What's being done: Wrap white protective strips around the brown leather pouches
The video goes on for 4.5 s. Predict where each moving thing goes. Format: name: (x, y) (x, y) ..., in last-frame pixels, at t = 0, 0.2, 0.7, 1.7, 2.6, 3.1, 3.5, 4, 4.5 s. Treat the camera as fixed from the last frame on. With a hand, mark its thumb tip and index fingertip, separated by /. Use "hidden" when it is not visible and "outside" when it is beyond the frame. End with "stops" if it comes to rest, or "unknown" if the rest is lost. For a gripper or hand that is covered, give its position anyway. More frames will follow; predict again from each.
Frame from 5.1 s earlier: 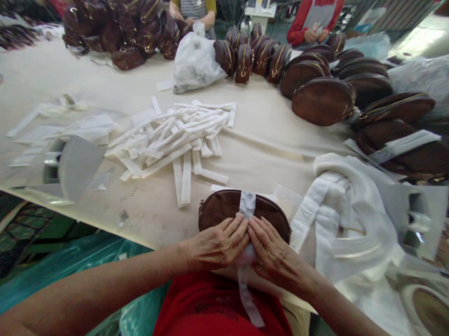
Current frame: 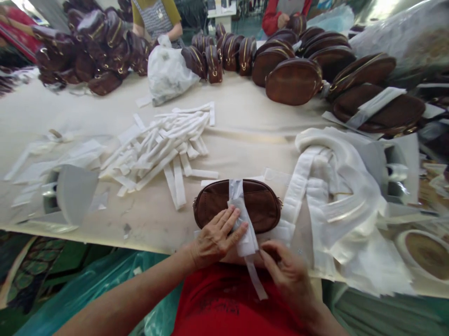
left hand: (233, 235)/(246, 225) (234, 235)/(246, 225) (234, 233)/(240, 225) (234, 239)/(240, 232) (238, 235)/(243, 229) (239, 235)/(243, 229) (237, 235)/(243, 230) (237, 236)/(242, 230) (234, 243)/(234, 242)
right hand: (261, 247)/(256, 251) (261, 241)/(248, 230) (253, 243)/(242, 228) (246, 245)/(238, 236) (260, 256)/(245, 246) (244, 278)/(233, 269) (242, 297)/(232, 287) (236, 262)/(229, 255) (231, 205)/(234, 208)

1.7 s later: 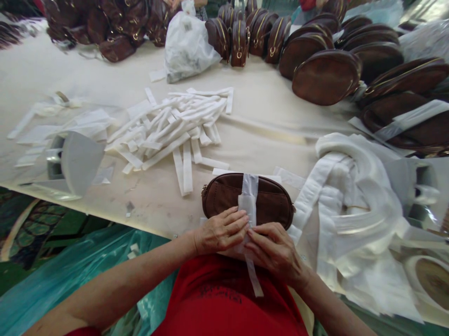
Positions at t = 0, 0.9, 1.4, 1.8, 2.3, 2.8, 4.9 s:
left hand: (242, 236)/(249, 230) (248, 233)/(252, 228) (248, 233)/(253, 228) (246, 233)/(252, 228) (245, 234)/(251, 228) (241, 240)/(241, 238) (254, 224)/(259, 217)
right hand: (254, 244)/(247, 234) (267, 258)/(253, 245) (249, 277)/(236, 266) (247, 297)/(235, 284) (251, 265)/(241, 255) (244, 201)/(245, 205) unknown

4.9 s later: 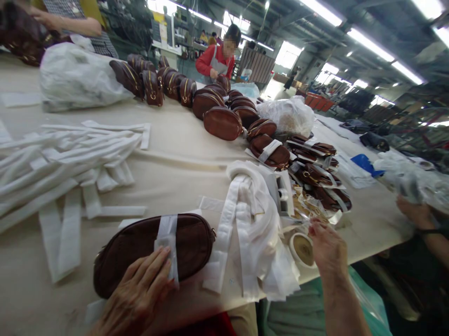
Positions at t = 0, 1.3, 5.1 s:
brown oval leather pouch: (223, 123) (223, 123) (212, 130)
left hand: (167, 276)/(174, 263) (170, 281)/(166, 272) unknown

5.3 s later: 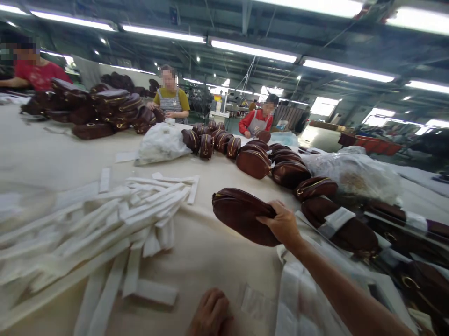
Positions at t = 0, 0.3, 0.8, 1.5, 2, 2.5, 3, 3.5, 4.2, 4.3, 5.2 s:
brown oval leather pouch: (247, 217) outside outside outside outside outside outside outside outside outside outside
right hand: (259, 215)/(264, 212) outside outside outside outside outside outside outside outside outside outside

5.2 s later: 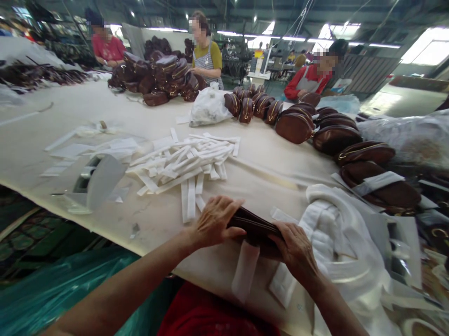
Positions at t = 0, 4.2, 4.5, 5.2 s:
brown oval leather pouch: (249, 231) (254, 222) (244, 222) (268, 228)
narrow white foam strip: hidden (253, 218) (245, 215) (269, 222)
right hand: (273, 236)/(271, 227) (268, 235)/(269, 216) (268, 232)/(266, 214) (289, 246)/(291, 227)

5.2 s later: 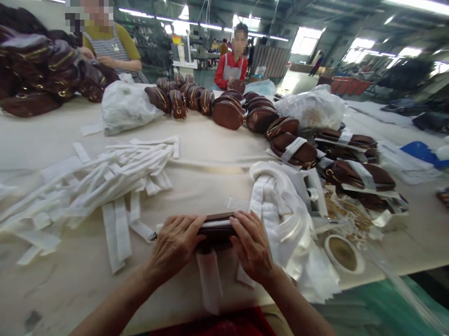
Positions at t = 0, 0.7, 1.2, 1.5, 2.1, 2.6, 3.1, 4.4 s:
brown oval leather pouch: (213, 231) (207, 233) (201, 243) (202, 242) (202, 240) (203, 245) (201, 248) (197, 260)
narrow white foam strip: (213, 224) (209, 224) (202, 234) (203, 233) (202, 233) (202, 236) hidden hidden
wide white wrapping strip: (251, 233) (251, 233) (251, 233) (253, 238) (253, 234) (217, 210) (207, 222) (171, 332)
left hand: (206, 231)/(208, 217) (208, 233)/(207, 217) (200, 243)/(198, 227) (201, 242)/(199, 227) (200, 241)/(199, 227) (203, 244)/(196, 221) (205, 253)/(202, 215) (177, 234)/(185, 217)
right hand: (236, 239)/(231, 221) (343, 250)/(340, 247) (253, 212)/(253, 213) (254, 213)/(252, 217) (249, 197)/(254, 199) (210, 211)/(214, 213) (207, 233)/(198, 243) unknown

